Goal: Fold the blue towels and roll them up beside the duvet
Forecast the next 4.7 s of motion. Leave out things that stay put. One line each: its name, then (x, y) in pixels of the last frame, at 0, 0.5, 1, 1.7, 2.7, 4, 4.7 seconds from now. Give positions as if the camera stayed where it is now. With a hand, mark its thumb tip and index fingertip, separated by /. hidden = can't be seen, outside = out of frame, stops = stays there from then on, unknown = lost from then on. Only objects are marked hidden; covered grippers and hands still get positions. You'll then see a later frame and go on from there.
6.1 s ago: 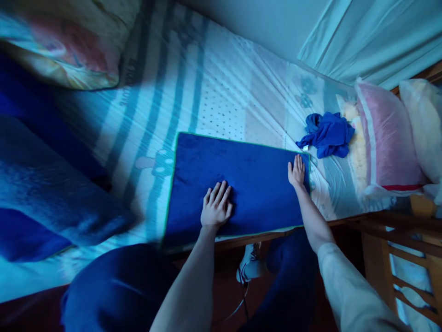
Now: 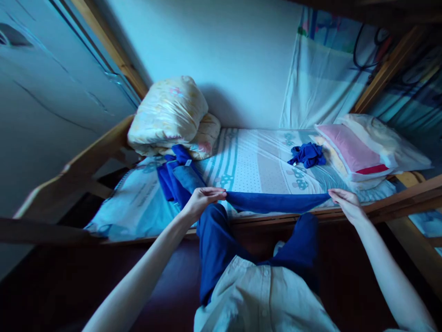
blue towel with green trim: (276, 202) (271, 186) (266, 174) (265, 189) stops
left hand: (227, 193)/(225, 191) (237, 166)/(233, 167) (236, 180)/(234, 180) (233, 208)/(232, 205) (242, 187)/(241, 188) (249, 194)/(247, 187) (235, 210)/(234, 206)
right hand: (327, 192)/(326, 190) (306, 169)/(308, 168) (295, 181)/(295, 182) (292, 203)/(291, 204) (288, 192)/(288, 192) (274, 189)/(275, 182) (292, 205)/(290, 202)

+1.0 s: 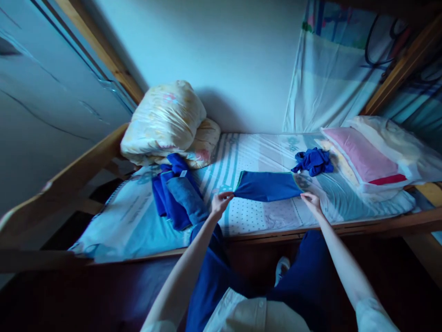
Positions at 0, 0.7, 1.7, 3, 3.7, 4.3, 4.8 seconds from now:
blue towel with green trim: (267, 186) (266, 201) (266, 204) (263, 203) (265, 204) stops
left hand: (233, 194)/(232, 193) (231, 222)/(230, 218) (241, 200)/(240, 200) (249, 206)/(247, 197) (234, 224)/(233, 220) (235, 223)/(234, 226) (235, 219)/(232, 222)
right hand: (300, 195)/(300, 196) (297, 218)/(296, 218) (292, 205)/(292, 203) (276, 200)/(278, 192) (296, 219)/(295, 215) (296, 217)/(296, 221) (298, 224)/(298, 224)

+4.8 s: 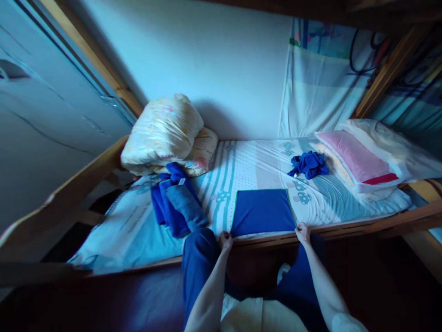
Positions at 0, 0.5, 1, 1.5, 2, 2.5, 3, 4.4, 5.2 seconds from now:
left hand: (232, 226)/(229, 229) (233, 242)/(232, 237) (230, 236)/(232, 232) (229, 228)/(229, 226) (229, 232)/(228, 232) unknown
right hand: (296, 228)/(296, 228) (295, 233)/(293, 232) (293, 226)/(292, 225) (291, 217)/(291, 215) (291, 220)/(293, 224) (291, 222)/(294, 226) (293, 222)/(292, 222) (291, 231)/(287, 226) (288, 220)/(287, 219)

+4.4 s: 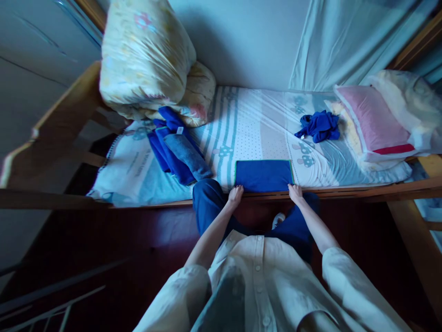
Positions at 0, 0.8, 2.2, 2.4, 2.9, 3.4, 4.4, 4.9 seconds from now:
left hand: (239, 192)/(244, 187) (236, 185)/(238, 179) unknown
right hand: (291, 189)/(288, 184) (290, 180)/(289, 178) (291, 181)/(291, 181) (293, 180)/(291, 178) (288, 185)/(284, 179) (287, 183)/(283, 179) (291, 184)/(290, 180) (290, 180)/(291, 181)

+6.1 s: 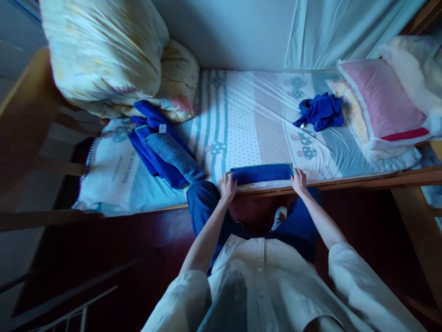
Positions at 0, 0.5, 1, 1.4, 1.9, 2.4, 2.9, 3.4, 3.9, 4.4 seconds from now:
blue towel with green trim: (261, 173) (261, 173) (261, 176) (261, 180) (260, 175) (258, 177) (259, 175) (262, 172) (263, 159) (240, 142)
left hand: (235, 180)/(233, 173) (239, 182)/(242, 173) (239, 185)/(242, 179) (235, 190)/(241, 186) (230, 179)/(230, 175) (229, 179)/(228, 175) (243, 183)/(242, 184) (234, 171)/(231, 174) (240, 152)/(235, 149) (216, 140)/(209, 131)
right hand: (291, 176)/(290, 170) (284, 177)/(280, 169) (284, 179)/(281, 174) (286, 181)/(282, 179) (286, 172)/(288, 167) (285, 171)/(290, 168) (291, 178)/(287, 169) (289, 182)/(284, 174) (256, 160)/(259, 139) (211, 134)/(220, 131)

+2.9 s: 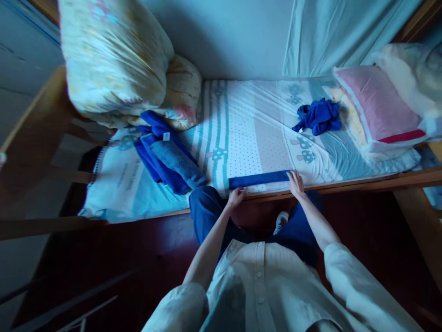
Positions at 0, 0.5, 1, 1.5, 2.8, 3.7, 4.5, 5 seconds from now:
blue towel with green trim: (260, 179) (262, 176) (263, 163) (240, 148) (201, 138) (199, 147) stops
crumpled royal blue towel: (321, 117) (321, 117) (321, 117) (321, 117) (321, 117) (321, 117) (304, 140) (292, 156)
left hand: (244, 188)/(243, 188) (234, 176)/(232, 179) (239, 157)/(235, 154) (217, 146)/(209, 137) (204, 157)/(191, 152) (251, 188)/(254, 175) (247, 189)/(252, 177) (247, 187)/(253, 176)
right hand: (291, 181)/(286, 173) (289, 185)/(283, 177) (255, 164)/(258, 144) (212, 140)/(220, 137) (156, 134)/(170, 125) unknown

